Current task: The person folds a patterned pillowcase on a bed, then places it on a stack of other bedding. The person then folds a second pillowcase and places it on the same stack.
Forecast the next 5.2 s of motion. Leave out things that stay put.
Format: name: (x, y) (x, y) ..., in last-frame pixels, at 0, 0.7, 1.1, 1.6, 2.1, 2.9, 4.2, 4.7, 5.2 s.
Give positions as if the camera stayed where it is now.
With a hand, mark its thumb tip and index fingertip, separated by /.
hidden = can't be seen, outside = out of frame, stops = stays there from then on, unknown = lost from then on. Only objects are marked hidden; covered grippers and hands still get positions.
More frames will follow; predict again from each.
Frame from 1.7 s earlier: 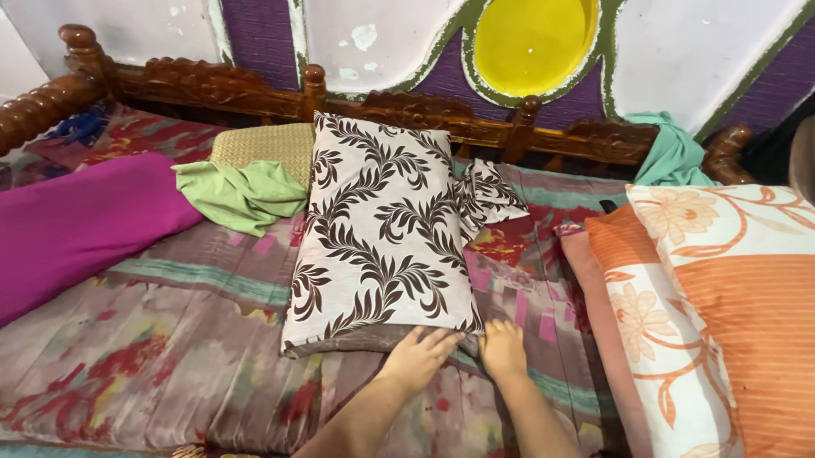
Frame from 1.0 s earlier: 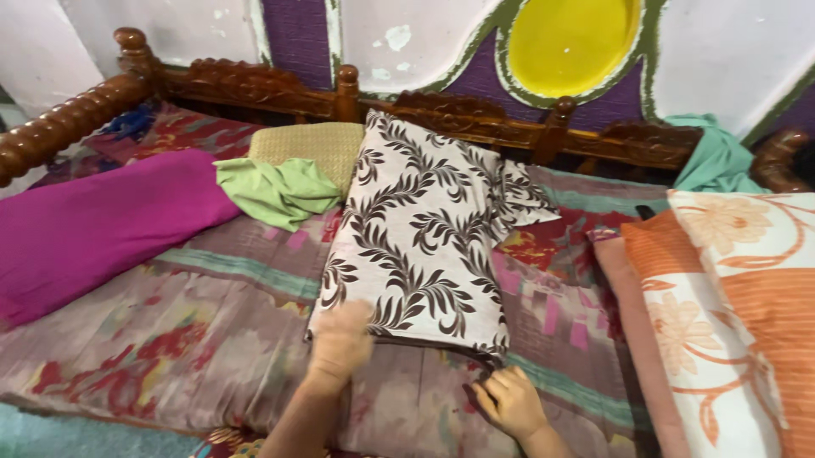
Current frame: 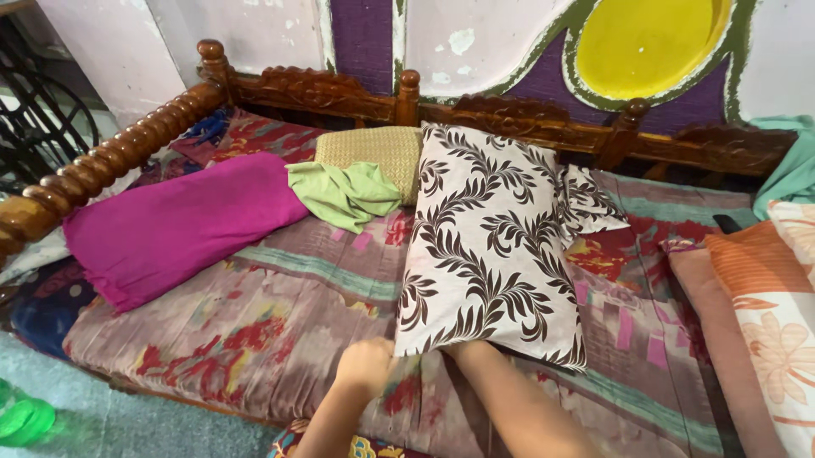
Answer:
white pillow with brown leaf pattern: (490, 244) (489, 234) (606, 186) (565, 256) (573, 252) (561, 258) (570, 263) stops
left hand: (398, 356)/(390, 356) (421, 330)/(425, 316) (455, 331)/(458, 315) (536, 358)/(542, 318) (539, 303)/(542, 292) (470, 347)/(462, 339) (570, 281)/(560, 255) (548, 307)/(544, 279) (542, 304)/(531, 274)
right hand: (428, 342)/(425, 333) (462, 309)/(461, 272) (656, 222)/(661, 224) (609, 364)/(578, 369) (578, 354)/(587, 343) (505, 342)/(498, 323) (588, 276)/(608, 252) (554, 299)/(571, 276) (570, 303)/(598, 281)

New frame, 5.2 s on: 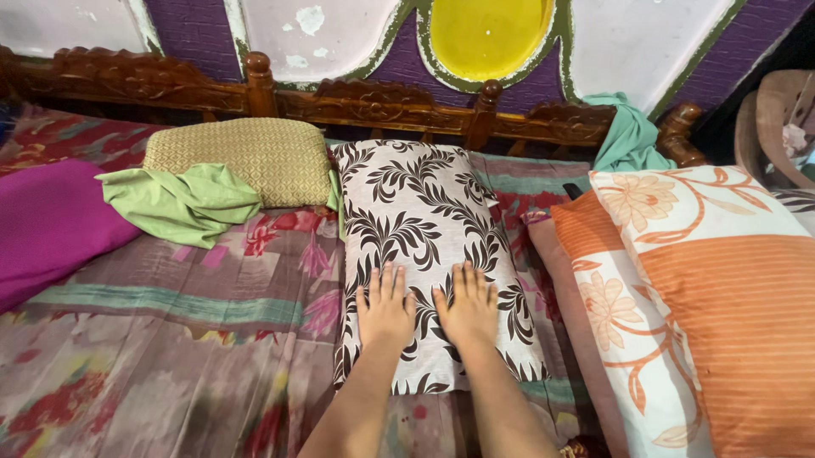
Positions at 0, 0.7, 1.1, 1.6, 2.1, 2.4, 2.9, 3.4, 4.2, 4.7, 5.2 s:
white pillow with brown leaf pattern: (427, 257) (432, 278) (414, 312) (418, 307) (406, 312) (391, 309) stops
left hand: (411, 296)/(399, 267) (422, 324)/(393, 319) (369, 328)/(366, 323) (322, 238)/(291, 222) (287, 290)/(261, 292) (259, 271)/(231, 259) (347, 293)/(332, 265) (348, 287)/(329, 261) (342, 294)/(324, 262) (341, 286)/(325, 259) (345, 285)/(326, 259)
right hand: (437, 291)/(461, 265) (524, 289)/(540, 284) (424, 289)/(447, 262) (472, 313)/(496, 287) (522, 301)/(551, 279) (424, 252)/(448, 225) (352, 300)/(370, 268) (459, 293)/(486, 268) (315, 266)/(325, 240) (451, 243)/(471, 230) (511, 281)/(529, 268)

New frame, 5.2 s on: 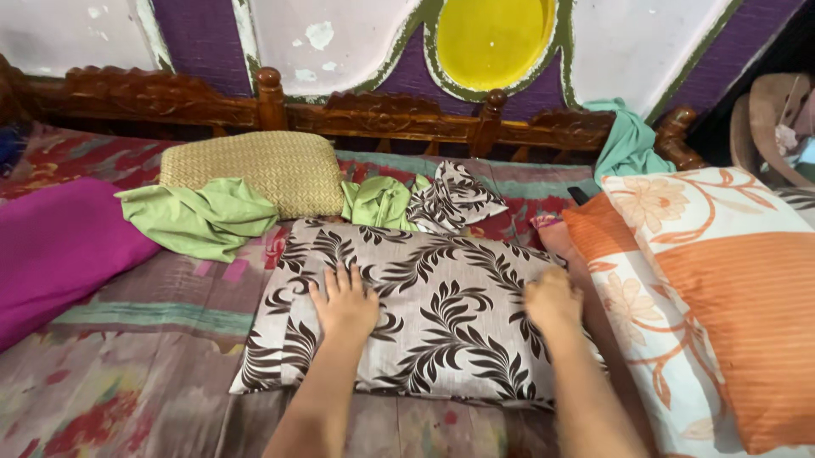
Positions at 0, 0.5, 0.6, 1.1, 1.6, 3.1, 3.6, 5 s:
white pillow with brown leaf pattern: (418, 312) (418, 312) (418, 312) (438, 309) (407, 302) (402, 302) (402, 302) (418, 304)
left hand: (370, 290)/(351, 264) (407, 300)/(387, 272) (370, 284)/(346, 256) (315, 260)/(292, 263) (208, 280)/(204, 257) (331, 281)/(303, 256) (334, 283)/(310, 257) (202, 327)/(194, 341)
right hand: (532, 285)/(548, 272) (472, 308)/(496, 281) (494, 306)/(525, 282) (560, 295)/(562, 294) (584, 296)/(572, 277) (441, 255)/(456, 237) (417, 236)/(436, 223) (394, 301)/(424, 267)

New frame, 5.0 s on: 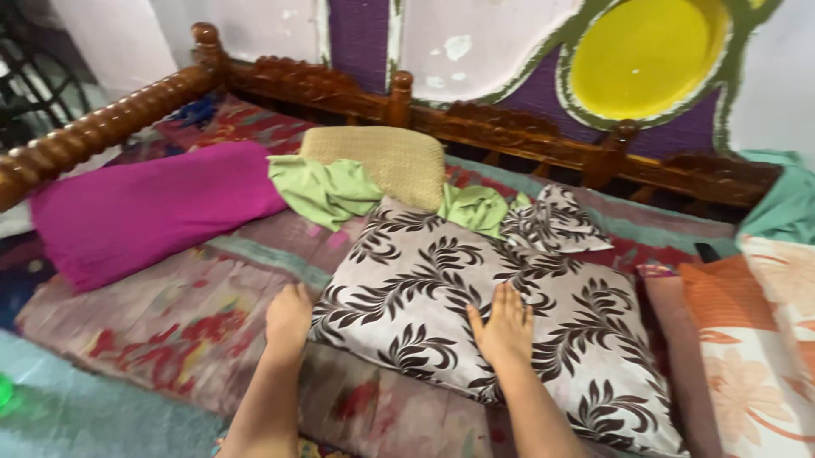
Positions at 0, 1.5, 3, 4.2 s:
left hand: (303, 286)/(295, 296) (397, 196)/(385, 204) (438, 312)/(417, 278) (402, 303)/(394, 286)
right hand: (469, 307)/(504, 283) (466, 308)/(500, 282) (540, 351)/(582, 330) (617, 387)/(643, 373)

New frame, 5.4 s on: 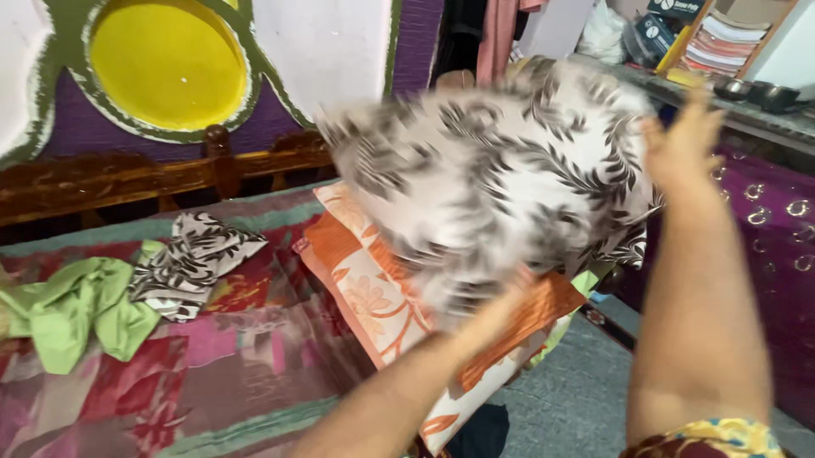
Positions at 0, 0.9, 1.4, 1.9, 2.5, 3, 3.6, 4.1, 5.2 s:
white pillow with brown leaf pattern: (490, 184) (501, 209) (476, 201) stops
left hand: (499, 284)/(490, 281) (434, 232)/(420, 207) (458, 281)/(426, 233) (466, 294)/(476, 262) (454, 312)/(471, 281) (449, 315)/(466, 282) (484, 310)/(497, 283) (503, 353)/(519, 316) (418, 431)/(434, 402)
right hand: (639, 130)/(697, 90) (542, 226)/(574, 214) (570, 356)/(561, 344) (492, 341)/(510, 339) (525, 305)/(501, 302) (536, 340)/(543, 337) (528, 342)/(531, 343) (536, 356)/(534, 348) (467, 386)/(479, 368)

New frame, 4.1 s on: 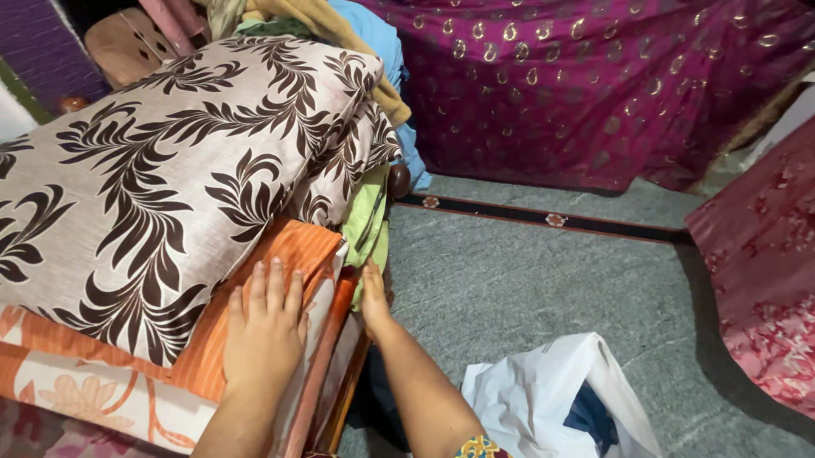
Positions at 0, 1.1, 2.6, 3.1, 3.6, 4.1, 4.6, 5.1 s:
left hand: (303, 314)/(294, 270) (272, 446)/(272, 408) outside outside outside outside outside outside
right hand: (368, 269)/(369, 259) (294, 368)/(305, 335) outside outside outside outside outside outside

